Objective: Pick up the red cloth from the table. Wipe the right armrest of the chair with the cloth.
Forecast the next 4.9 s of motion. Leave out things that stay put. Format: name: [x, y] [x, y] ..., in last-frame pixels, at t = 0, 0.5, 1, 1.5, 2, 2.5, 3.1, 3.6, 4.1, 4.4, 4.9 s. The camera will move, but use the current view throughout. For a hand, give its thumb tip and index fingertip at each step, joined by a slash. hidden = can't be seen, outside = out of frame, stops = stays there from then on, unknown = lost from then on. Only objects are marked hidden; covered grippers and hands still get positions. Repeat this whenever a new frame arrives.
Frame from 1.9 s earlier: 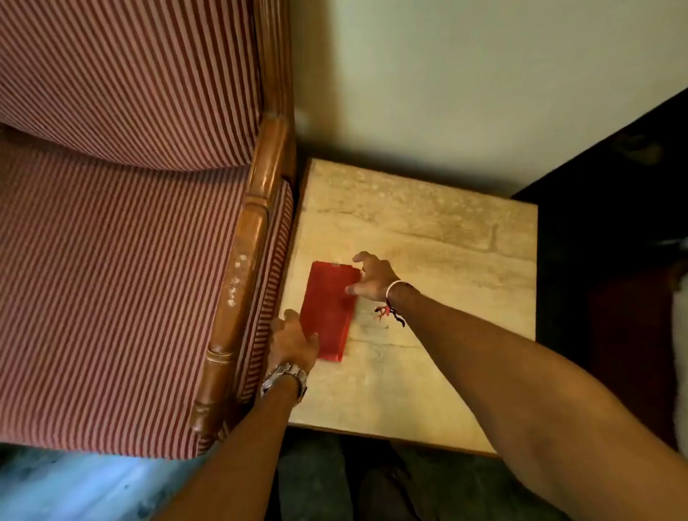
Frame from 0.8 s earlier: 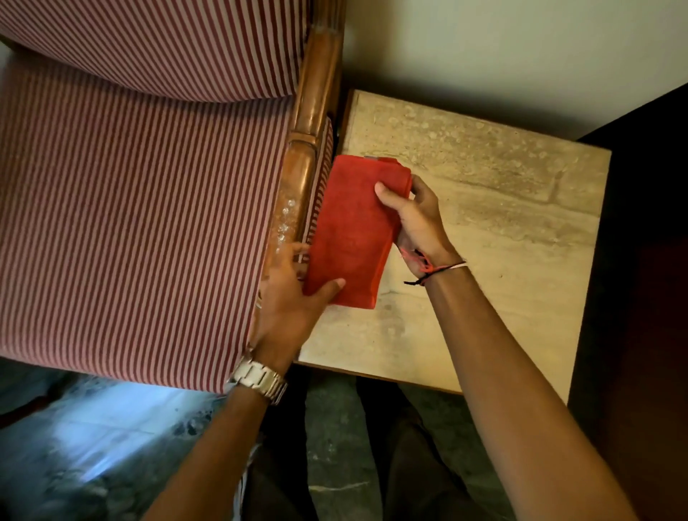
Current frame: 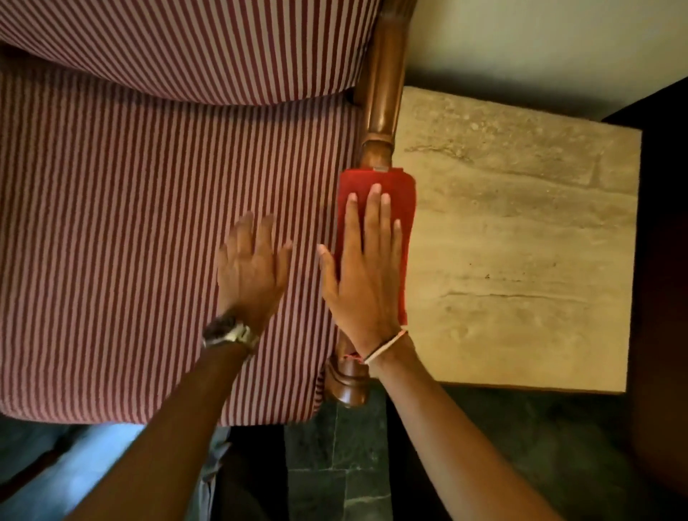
folded red cloth: [373, 247] [375, 157] [375, 176] [372, 208] [373, 201] [374, 207] [374, 187] [356, 294] [358, 294] [340, 269] [61, 214]
left hand: [286, 244]/[263, 218] [262, 252]/[252, 218] [259, 251]/[250, 216] [260, 251]/[251, 215] [260, 251]/[251, 216] [261, 252]/[251, 216] [260, 253]/[252, 217] [267, 251]/[256, 227] [354, 328]/[337, 298] [334, 301]/[318, 275] [41, 254]/[34, 222]
right hand: [328, 241]/[360, 195] [341, 144]/[374, 104] [351, 173]/[373, 125] [343, 209]/[364, 152] [341, 204]/[362, 148] [344, 209]/[363, 155] [353, 199]/[367, 138] [343, 272]/[362, 244] [374, 220]/[380, 213] [351, 192]/[360, 186] [81, 113]/[98, 109]

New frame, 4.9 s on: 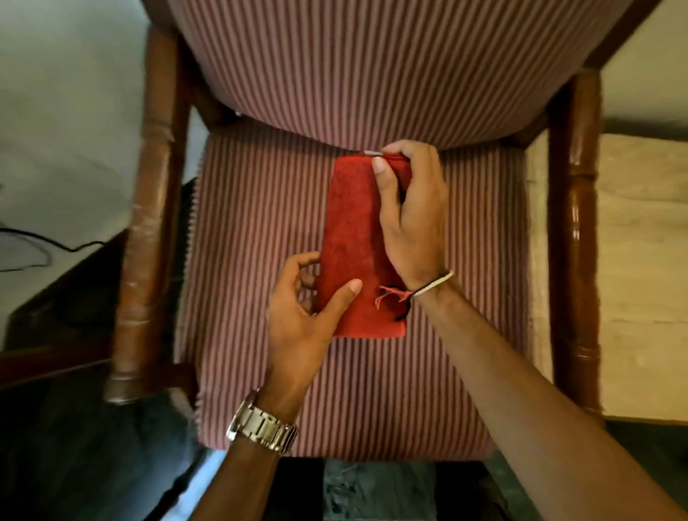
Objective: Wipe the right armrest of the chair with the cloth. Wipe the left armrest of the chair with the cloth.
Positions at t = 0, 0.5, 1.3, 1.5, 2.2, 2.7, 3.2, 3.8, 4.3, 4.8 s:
folded red cloth: [365, 246] [68, 233] [116, 159] [106, 200] [103, 243] [107, 259] [113, 262] [114, 257] [117, 232] [119, 238]
left hand: [359, 281]/[327, 255] [65, 246]/[68, 262] [173, 164]/[151, 113] [166, 211]/[144, 163] [168, 256]/[155, 207] [168, 270]/[158, 224] [170, 280]/[153, 231] [167, 277]/[153, 222] [173, 251]/[159, 197] [105, 273]/[100, 263]
right hand: [389, 160]/[391, 156] [97, 143]/[117, 136] [253, 264]/[267, 227] [253, 264]/[268, 227] [253, 266]/[269, 229] [254, 265]/[269, 228] [254, 264]/[269, 227] [253, 263]/[268, 227] [249, 266]/[265, 230] [155, 202]/[170, 190]

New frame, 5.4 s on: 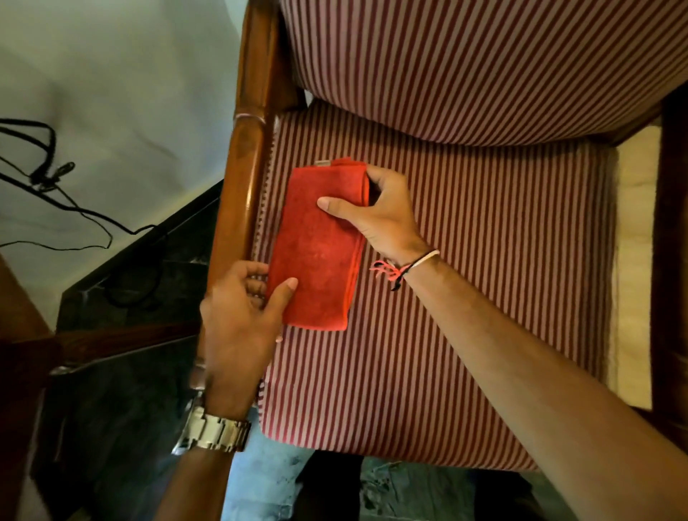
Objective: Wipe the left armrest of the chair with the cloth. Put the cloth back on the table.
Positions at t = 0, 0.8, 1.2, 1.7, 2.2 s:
folded red cloth: [319, 246] outside outside outside outside
left hand: [294, 276]/[272, 266] outside outside [680, 323]/[670, 275] outside
right hand: [325, 200]/[336, 177] outside outside outside outside

